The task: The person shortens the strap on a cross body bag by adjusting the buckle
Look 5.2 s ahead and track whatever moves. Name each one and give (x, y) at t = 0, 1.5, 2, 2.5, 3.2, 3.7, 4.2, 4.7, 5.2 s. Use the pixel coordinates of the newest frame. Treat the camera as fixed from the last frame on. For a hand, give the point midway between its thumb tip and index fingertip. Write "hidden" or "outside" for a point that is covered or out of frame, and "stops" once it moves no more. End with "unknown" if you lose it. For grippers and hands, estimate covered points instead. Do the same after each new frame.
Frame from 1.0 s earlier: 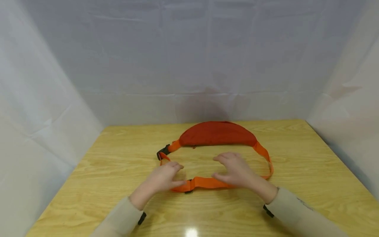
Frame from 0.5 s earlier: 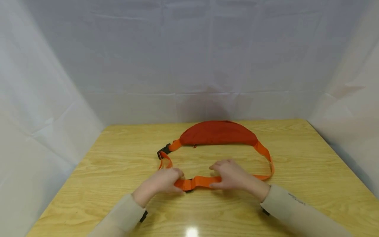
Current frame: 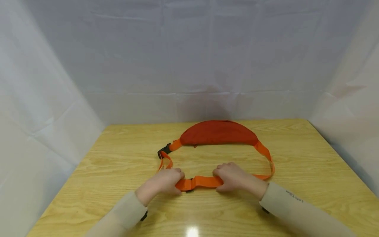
left hand: (178, 184) (189, 160) (194, 153) (196, 157) (193, 153) (200, 159) (201, 155) (203, 159) (204, 157)
right hand: (210, 181) (217, 163) (212, 152) (212, 150) (216, 155) (217, 156) (215, 156) (215, 158) (213, 155)

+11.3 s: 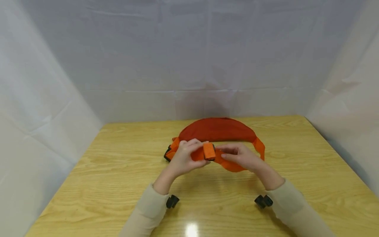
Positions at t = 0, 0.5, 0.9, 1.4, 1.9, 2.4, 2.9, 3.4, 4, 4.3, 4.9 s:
left hand: (204, 152) (205, 156) (205, 155) (205, 155) (207, 155) (206, 153) (207, 155) (205, 155) (205, 155) (203, 153) (194, 154)

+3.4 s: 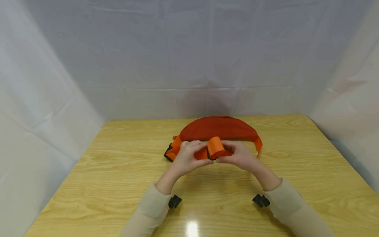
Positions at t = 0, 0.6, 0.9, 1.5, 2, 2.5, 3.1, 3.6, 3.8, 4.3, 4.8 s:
left hand: (206, 153) (206, 153) (204, 152) (195, 152) (187, 154) (177, 155) (170, 156) (179, 156) (187, 154) (202, 153) (206, 154)

